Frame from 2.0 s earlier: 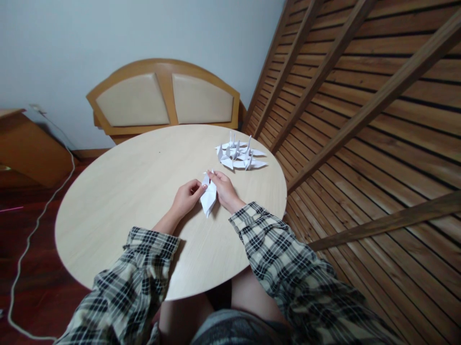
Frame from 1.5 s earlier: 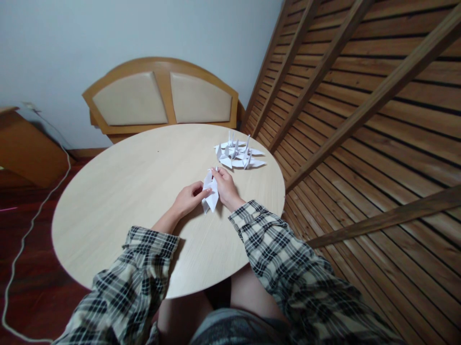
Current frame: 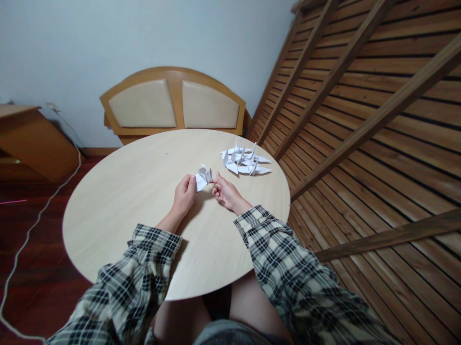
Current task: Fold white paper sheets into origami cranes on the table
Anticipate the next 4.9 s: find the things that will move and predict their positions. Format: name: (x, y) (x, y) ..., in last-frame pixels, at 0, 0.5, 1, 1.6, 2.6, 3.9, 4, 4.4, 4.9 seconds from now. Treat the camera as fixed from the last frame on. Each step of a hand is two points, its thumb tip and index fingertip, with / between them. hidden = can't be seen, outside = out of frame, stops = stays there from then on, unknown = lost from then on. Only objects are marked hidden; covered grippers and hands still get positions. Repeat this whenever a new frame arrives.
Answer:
white origami paper crane: (204, 178) (208, 183) (210, 183) (210, 182) (209, 182) (251, 176) stops
left hand: (195, 177)/(196, 186) (198, 179)/(197, 190) (198, 179)/(195, 190) (196, 178)/(194, 189) (199, 182)/(198, 188) (184, 181)/(178, 170) (186, 181)/(180, 168) (190, 182)/(181, 166) (194, 190)/(186, 180)
right hand: (216, 172)/(211, 182) (219, 171)/(222, 181) (222, 170)/(226, 179) (224, 170)/(227, 178) (223, 170)/(227, 179) (266, 170)/(272, 162) (238, 179)/(244, 163) (196, 190)/(204, 170) (194, 194)/(202, 179)

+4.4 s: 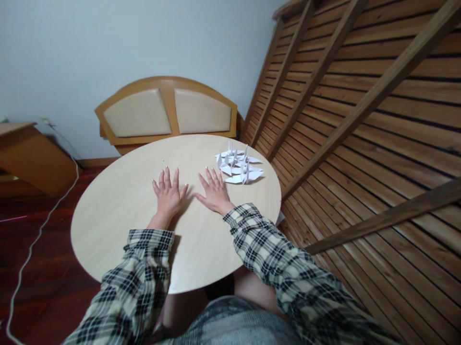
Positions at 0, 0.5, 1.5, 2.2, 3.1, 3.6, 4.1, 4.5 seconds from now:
white origami paper crane: (244, 176) (244, 176) (244, 176) (244, 176) (243, 177) (216, 180) (208, 184) (208, 184)
left hand: (188, 186)/(178, 172) (192, 193)/(184, 184) unknown
right hand: (194, 193)/(200, 174) (192, 197)/(199, 182) (194, 201)/(198, 182) (195, 200)/(198, 183) (250, 176)/(247, 177) (221, 180)/(220, 184) unknown

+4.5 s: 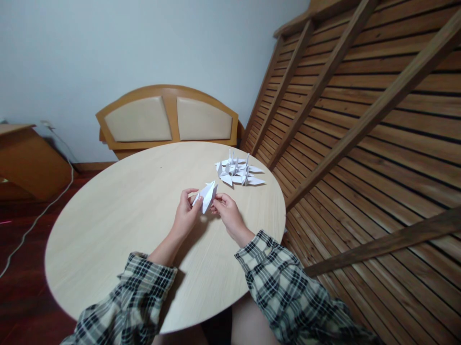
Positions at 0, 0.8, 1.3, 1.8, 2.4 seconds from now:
white origami paper crane: (207, 195) (211, 194) (209, 196) (211, 194) (217, 202)
left hand: (204, 198)/(198, 192) (206, 200)/(203, 198) (204, 200)/(201, 199) (209, 199)/(205, 198) (214, 205)/(210, 206)
right hand: (211, 199)/(211, 199) (210, 200)/(211, 201) (215, 195)/(212, 203) (211, 200)/(212, 199) (217, 206)/(220, 212)

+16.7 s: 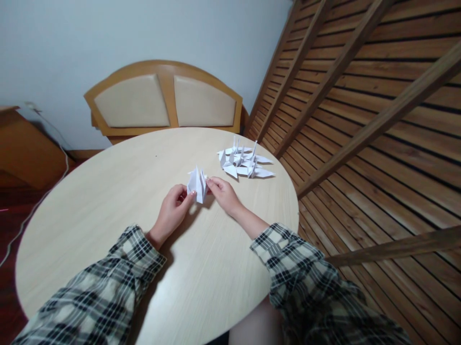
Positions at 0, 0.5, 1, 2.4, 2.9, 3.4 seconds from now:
left hand: (195, 193)/(192, 198) (195, 191)/(193, 197) (194, 190)/(192, 197) (191, 188)/(194, 193) (192, 190)/(189, 188) (194, 188)/(192, 190)
right hand: (203, 182)/(203, 188) (202, 186)/(203, 191) (204, 185)/(202, 189) (201, 194)/(204, 186) stops

